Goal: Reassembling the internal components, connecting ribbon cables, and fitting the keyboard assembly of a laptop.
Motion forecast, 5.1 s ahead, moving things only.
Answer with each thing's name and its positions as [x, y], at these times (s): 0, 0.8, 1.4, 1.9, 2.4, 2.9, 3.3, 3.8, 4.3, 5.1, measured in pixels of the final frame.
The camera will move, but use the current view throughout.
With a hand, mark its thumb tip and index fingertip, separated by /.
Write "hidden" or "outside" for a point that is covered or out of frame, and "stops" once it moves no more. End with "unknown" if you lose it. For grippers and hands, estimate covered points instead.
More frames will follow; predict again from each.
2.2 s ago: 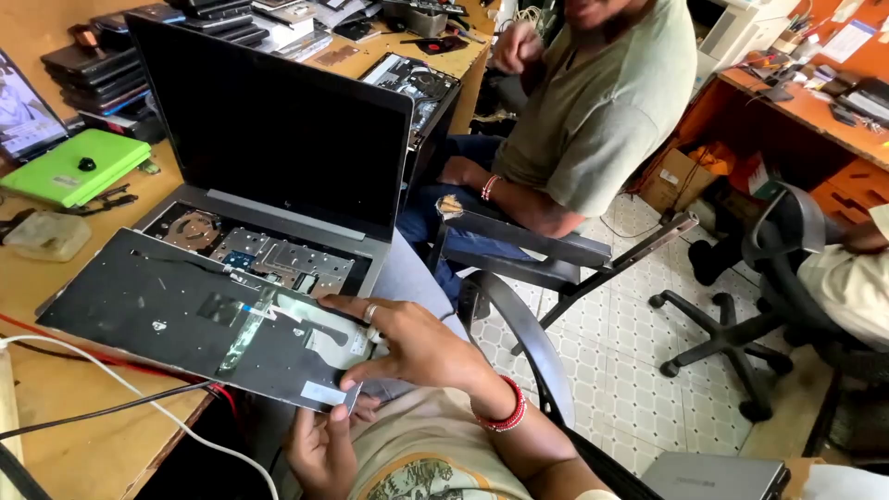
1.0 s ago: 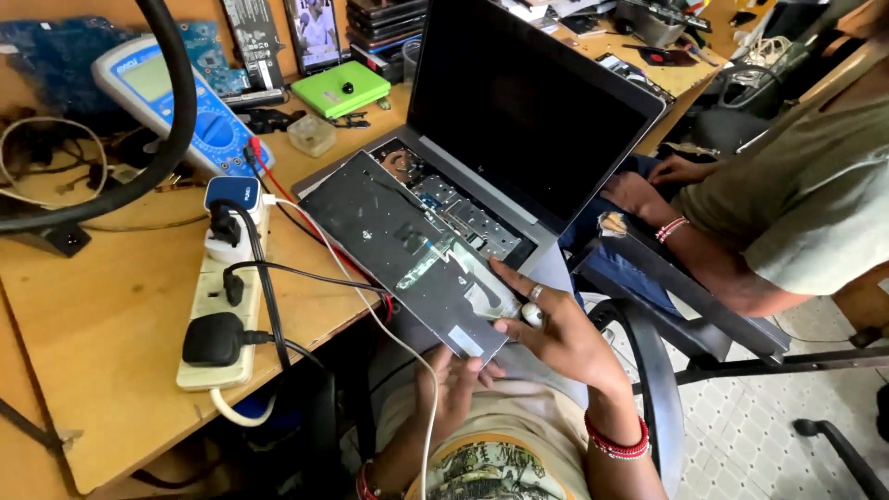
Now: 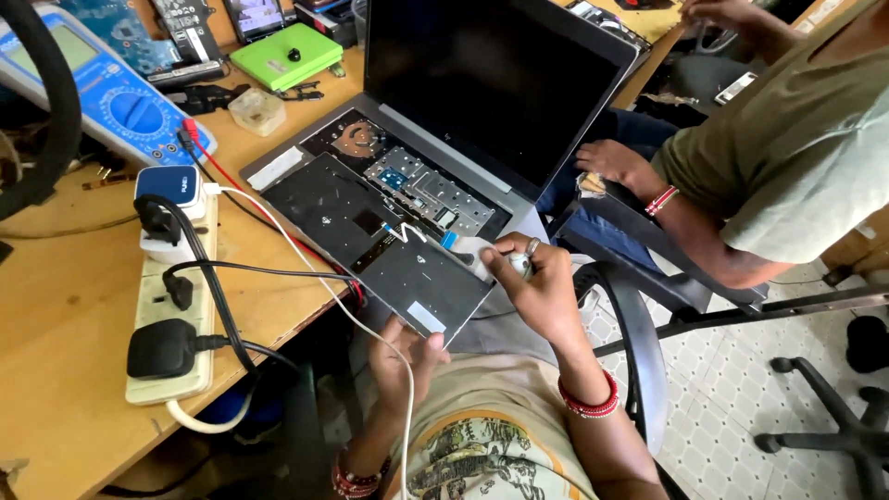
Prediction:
black laptop keyboard with ribbon cables: [372, 247] [369, 236] [367, 222] [360, 217] [364, 214] [364, 214] [358, 214] [362, 214] stops
white-handled screwdriver: [518, 262] [507, 253] [502, 256] [504, 260] [501, 261] [546, 244] [548, 352] [546, 355] [544, 280] [488, 266]
left hand: [442, 338]/[433, 303] [477, 378]/[475, 376] [479, 292]/[464, 264] [473, 292]/[468, 243] [469, 291]/[472, 249] [478, 299]/[476, 245] [473, 297]/[475, 246] [473, 297]/[483, 245] [468, 299]/[482, 245] [473, 301]/[469, 256]
right hand: [482, 250]/[484, 266] [480, 239]/[481, 248] [477, 238]/[478, 244] [480, 242]/[483, 256] [476, 239]/[474, 254] [527, 233]/[519, 231] [521, 332]/[517, 330] [531, 366]/[534, 351] [526, 284]/[528, 289] [474, 238]/[474, 244]

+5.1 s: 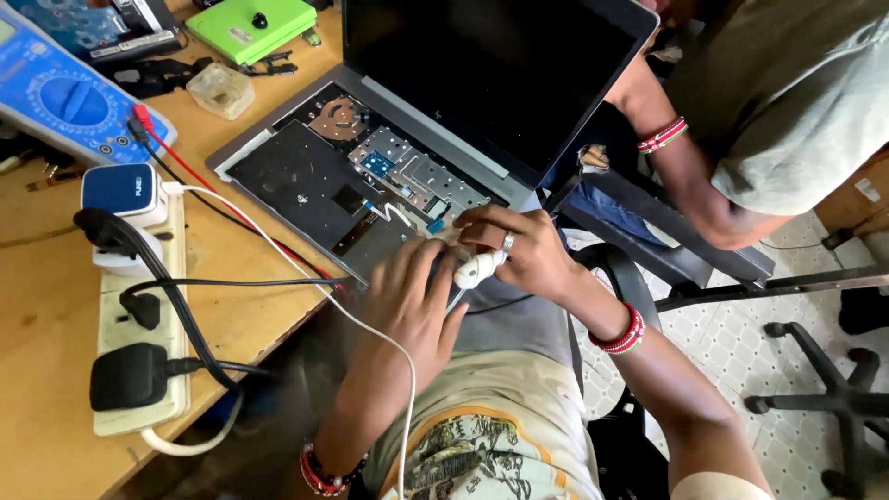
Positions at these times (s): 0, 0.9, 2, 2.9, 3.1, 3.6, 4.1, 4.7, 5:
black laptop keyboard with ribbon cables: [340, 208] [344, 196] [354, 205] [348, 194] [347, 200] [347, 211] [343, 185] [342, 167] [342, 162]
white-handled screwdriver: [476, 269] [492, 246] [499, 208] [485, 224] [488, 227] [493, 227] [487, 215] [480, 214] [481, 207]
left hand: [462, 302]/[457, 255] [472, 312]/[463, 250] [469, 297]/[460, 272] [463, 281]/[458, 266] [465, 290]/[462, 267] [464, 301]/[462, 292] [470, 284]/[467, 280] [450, 261]/[471, 252] [452, 253]/[466, 250]
right hand: [461, 239]/[461, 245] [472, 230]/[473, 202] [478, 182]/[482, 173] [473, 196]/[471, 179] [477, 199]/[472, 186] [473, 200]/[478, 193] [459, 187]/[474, 179] [458, 193]/[462, 187] [453, 194]/[445, 183]

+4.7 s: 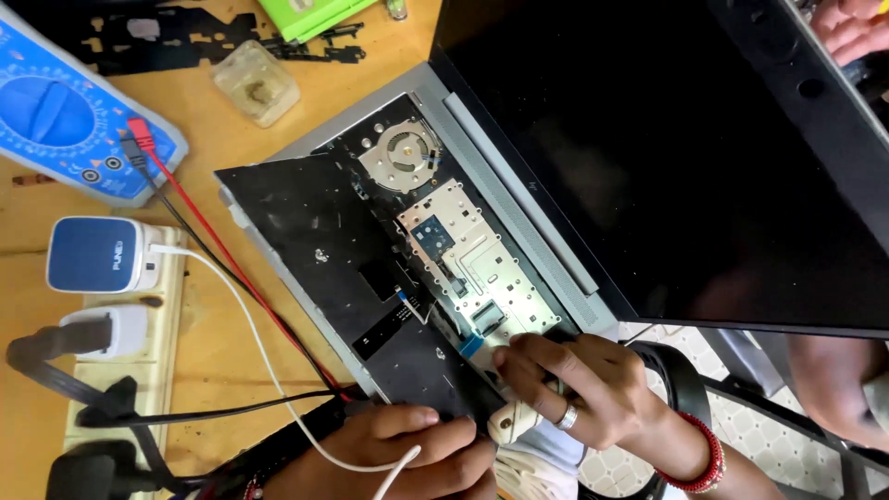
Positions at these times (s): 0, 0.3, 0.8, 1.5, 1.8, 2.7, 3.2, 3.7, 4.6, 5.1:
black laptop keyboard with ribbon cables: [364, 281] [364, 281] [368, 267] [370, 266] [369, 267] [365, 260] stops
white-handled screwdriver: [517, 419] [519, 424] [526, 399] [530, 391] [529, 391] [519, 386] [520, 384] [514, 383] [510, 377] [507, 372]
left hand: [456, 480]/[487, 471] [460, 476]/[480, 471] [486, 449]/[494, 447] [493, 450]/[504, 450] [490, 452]/[503, 453] [502, 455]/[497, 448] [497, 435]/[499, 449] [496, 432]/[495, 443] [494, 433]/[498, 443] [499, 443]/[500, 444]
right hand: [500, 366]/[509, 361] [492, 372]/[485, 364] [512, 364]/[501, 331] [520, 355]/[510, 321] [532, 347]/[510, 320] [509, 346]/[498, 315] [506, 343]/[498, 313] [497, 337]/[494, 313] [493, 336]/[489, 312] [502, 332]/[484, 306]

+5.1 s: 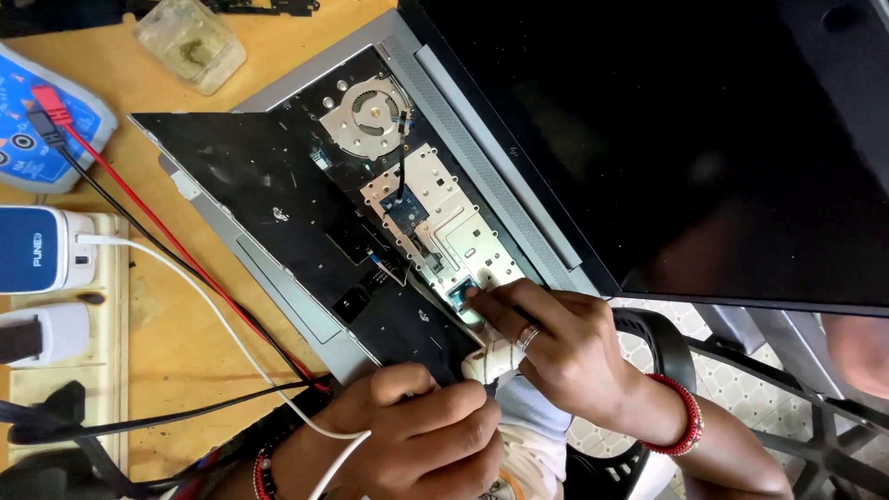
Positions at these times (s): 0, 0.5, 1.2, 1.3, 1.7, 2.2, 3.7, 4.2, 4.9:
white-handled screwdriver: [496, 360] [491, 353] [500, 351] [508, 340] [559, 263] [484, 241] [459, 241] [471, 241] [454, 222]
left hand: [488, 440]/[490, 439] [488, 440]/[489, 441] [491, 445]/[485, 443] [486, 445]/[484, 445] [483, 445]/[477, 451] [469, 455]/[471, 457] [472, 458]/[471, 452] [479, 451]/[465, 455] [473, 459]/[472, 458]
right hand: [489, 316]/[469, 290] [491, 310]/[463, 280] [549, 322]/[469, 288] [546, 336]/[480, 291] [543, 298]/[568, 209] [449, 259]/[479, 244] [426, 279]/[423, 234] [440, 272]/[428, 265] [421, 261]/[418, 238]

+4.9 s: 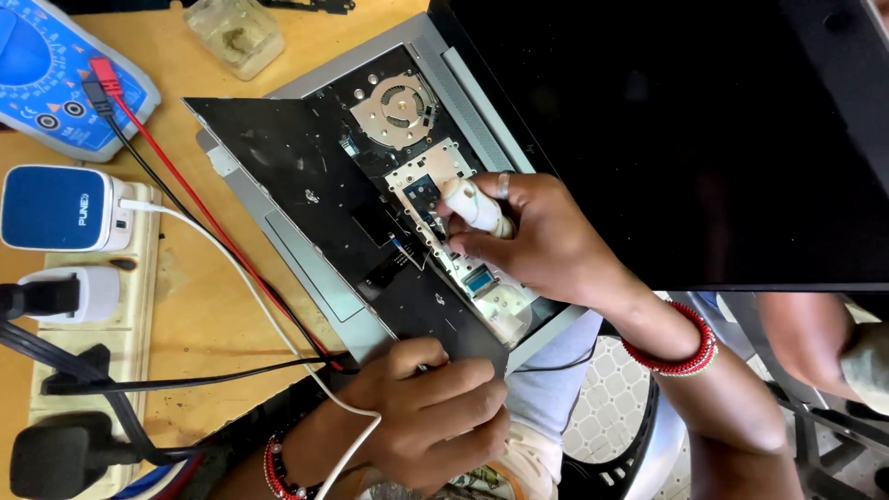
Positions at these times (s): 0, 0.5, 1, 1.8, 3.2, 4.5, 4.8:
black laptop keyboard with ribbon cables: [356, 231] [356, 233] [356, 229] [354, 230] [356, 232] [347, 254] [347, 260]
white-handled screwdriver: [475, 208] [463, 211] [459, 204] [451, 211] [457, 221] [465, 187] [459, 184]
left hand: [496, 421]/[492, 425] [490, 415]/[493, 423] [498, 412]/[491, 420] [504, 407]/[488, 413] [490, 418]/[488, 418] [475, 444]/[469, 430] [465, 450]/[472, 437]
right hand: [443, 244]/[440, 223] [441, 226]/[446, 189] [437, 219]/[441, 206] [437, 229]/[439, 197] [455, 235]/[445, 207] [434, 181]/[418, 158] [419, 170]/[401, 156]

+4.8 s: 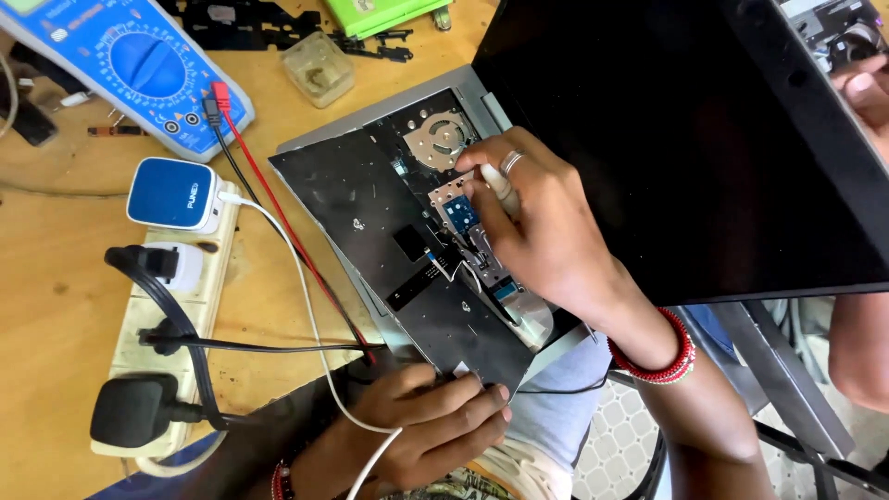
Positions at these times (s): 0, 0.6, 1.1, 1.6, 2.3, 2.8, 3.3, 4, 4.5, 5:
white-handled screwdriver: [503, 192] [512, 216] [529, 203] [513, 210] [468, 165] [473, 179] [468, 174] [458, 157] [453, 176] [458, 185]
left hand: [497, 423]/[503, 414] [494, 429]/[505, 414] [498, 432]/[508, 414] [506, 430]/[506, 415] [510, 428]/[507, 417] [507, 428]/[508, 415] [510, 426]/[505, 416] [483, 428]/[480, 420] [498, 450]/[490, 407] [496, 329]/[443, 238]
right hand: [471, 179]/[458, 167] [481, 238]/[466, 239] [485, 230]/[484, 234] [478, 239]/[474, 232] [431, 174]/[428, 173] [422, 193]/[434, 192] [425, 172]/[424, 170] [402, 167]/[410, 165] [407, 170]/[413, 198] [408, 185]/[413, 206]

